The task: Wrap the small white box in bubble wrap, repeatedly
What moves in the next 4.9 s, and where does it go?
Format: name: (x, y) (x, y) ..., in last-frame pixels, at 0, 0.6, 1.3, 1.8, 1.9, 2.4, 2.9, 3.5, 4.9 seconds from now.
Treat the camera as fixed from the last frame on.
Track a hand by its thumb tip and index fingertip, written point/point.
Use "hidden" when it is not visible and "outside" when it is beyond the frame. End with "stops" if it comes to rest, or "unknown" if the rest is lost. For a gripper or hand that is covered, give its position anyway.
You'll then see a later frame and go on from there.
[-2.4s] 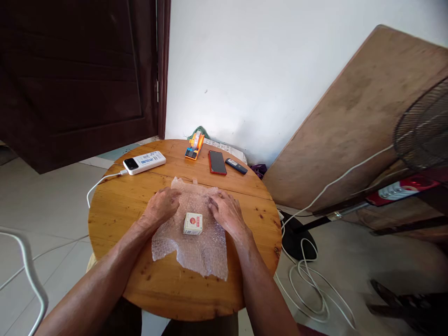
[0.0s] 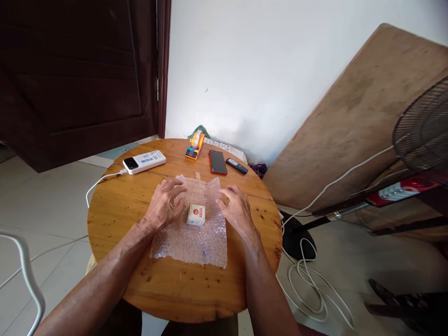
small white box with red logo: (197, 215) (201, 213) (239, 201) stops
sheet of bubble wrap: (193, 222) (193, 222) (189, 216) (188, 216) (188, 213) (193, 214) stops
left hand: (180, 199)/(187, 190) (194, 226)/(196, 195) (189, 241)/(199, 212) unknown
right hand: (218, 200)/(215, 194) (205, 220)/(203, 208) (222, 197)/(219, 186) (182, 216)/(180, 199) (166, 225)/(166, 208) (199, 222)/(202, 213) (209, 230)/(211, 212) (210, 227)/(210, 213) (216, 223)/(211, 213)

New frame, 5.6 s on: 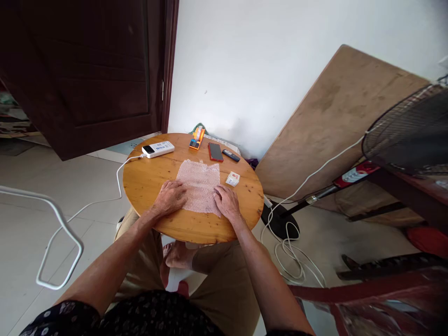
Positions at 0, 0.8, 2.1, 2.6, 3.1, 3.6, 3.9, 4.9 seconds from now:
small white box with red logo: (233, 179) (233, 179) (218, 170) (205, 179) (202, 186) stops
left hand: (184, 197)/(186, 191) (182, 199)/(187, 190) (209, 215)/(209, 197) (191, 210)/(193, 199) (187, 211)/(192, 196) (185, 213)/(191, 198) (185, 212)/(191, 198) (186, 197)/(191, 199)
right hand: (216, 194)/(213, 188) (222, 195)/(217, 189) (219, 178)/(222, 166) (207, 187)/(205, 175) (206, 193)/(205, 177) (206, 194)/(205, 181) (208, 194)/(209, 177) (215, 197)/(213, 200)

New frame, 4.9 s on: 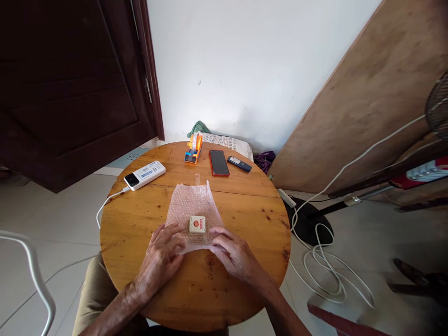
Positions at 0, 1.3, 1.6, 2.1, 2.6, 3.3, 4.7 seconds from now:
small white box with red logo: (197, 225) (198, 241) (198, 241) hidden hidden hidden hidden
sheet of bubble wrap: (195, 218) (200, 224) (198, 224) (196, 221) (195, 220) (196, 218) (209, 226)
left hand: (177, 247)/(183, 249) (195, 234)/(192, 238) (195, 233)/(194, 237) (187, 233)/(187, 224) (166, 231)/(164, 225) (181, 232)/(174, 236) (195, 246)/(204, 242)
right hand: (215, 245)/(212, 250) (218, 238)/(223, 248) (219, 243)/(214, 235) (203, 248)/(193, 237) (205, 246)/(189, 235) (202, 246)/(191, 237) (224, 242)/(231, 222)

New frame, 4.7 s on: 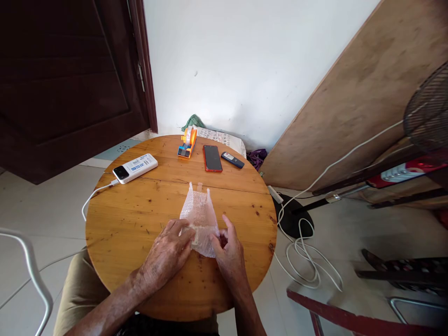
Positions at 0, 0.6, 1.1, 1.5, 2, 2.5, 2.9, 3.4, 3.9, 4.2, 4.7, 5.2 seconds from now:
left hand: (186, 240)/(195, 236) (188, 239)/(198, 234) (180, 239)/(188, 217) (188, 232)/(191, 233) (187, 234)/(190, 232) (188, 233)/(193, 221) (187, 235)/(199, 226) (188, 233)/(197, 224) (188, 234)/(196, 224) (188, 233)/(197, 224) (188, 233)/(198, 221) (188, 233)/(197, 228)
right hand: (215, 235)/(222, 216) (200, 227)/(204, 212) (193, 246)/(194, 220) (198, 244)/(200, 218) (214, 223)/(214, 212) (198, 205)/(200, 197) (196, 202)/(198, 203) (197, 197)/(198, 194) (202, 198)/(191, 187) (213, 199)/(203, 199) (201, 195)/(199, 197) (201, 205)/(202, 202)

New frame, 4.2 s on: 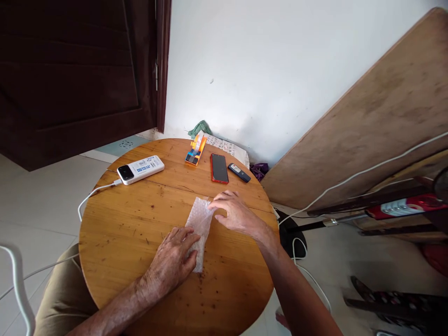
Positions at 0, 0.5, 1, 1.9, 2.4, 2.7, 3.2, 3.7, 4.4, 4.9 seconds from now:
sheet of bubble wrap: (199, 231) (200, 231) (197, 231) (193, 250) (194, 257) (195, 253) (197, 223) (195, 228) stops
left hand: (190, 248)/(200, 239) (190, 248)/(202, 236) (190, 249)/(200, 244) (183, 244)/(186, 221) (181, 264)/(192, 248) (188, 254)/(193, 244) (193, 220)/(191, 221) (198, 226)/(199, 209) (196, 226)/(197, 215) (194, 228)/(188, 223)
right hand: (219, 213)/(209, 212) (206, 207)/(203, 208) (206, 218)/(206, 214) (205, 257)/(195, 257) (203, 270)/(194, 268) (206, 261)/(193, 255) (199, 240)/(197, 212) (198, 229)/(196, 217) (201, 226)/(204, 205) (206, 217)/(202, 208)

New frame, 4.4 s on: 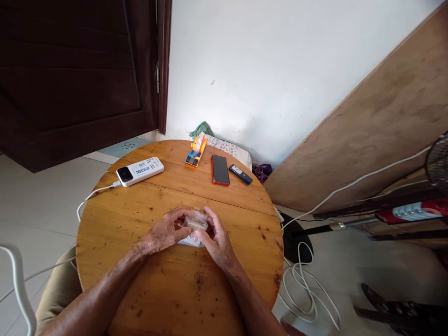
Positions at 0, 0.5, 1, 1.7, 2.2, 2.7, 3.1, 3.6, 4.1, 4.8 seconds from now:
left hand: (194, 229)/(196, 217) (192, 231)/(186, 226) (193, 230)/(194, 209) (193, 230)/(193, 204) (195, 233)/(196, 206) stops
right hand: (199, 229)/(203, 207) (205, 220)/(201, 210) (200, 228)/(199, 212) (202, 229)/(201, 212) (199, 214)/(200, 205) (203, 211)/(201, 203) stops

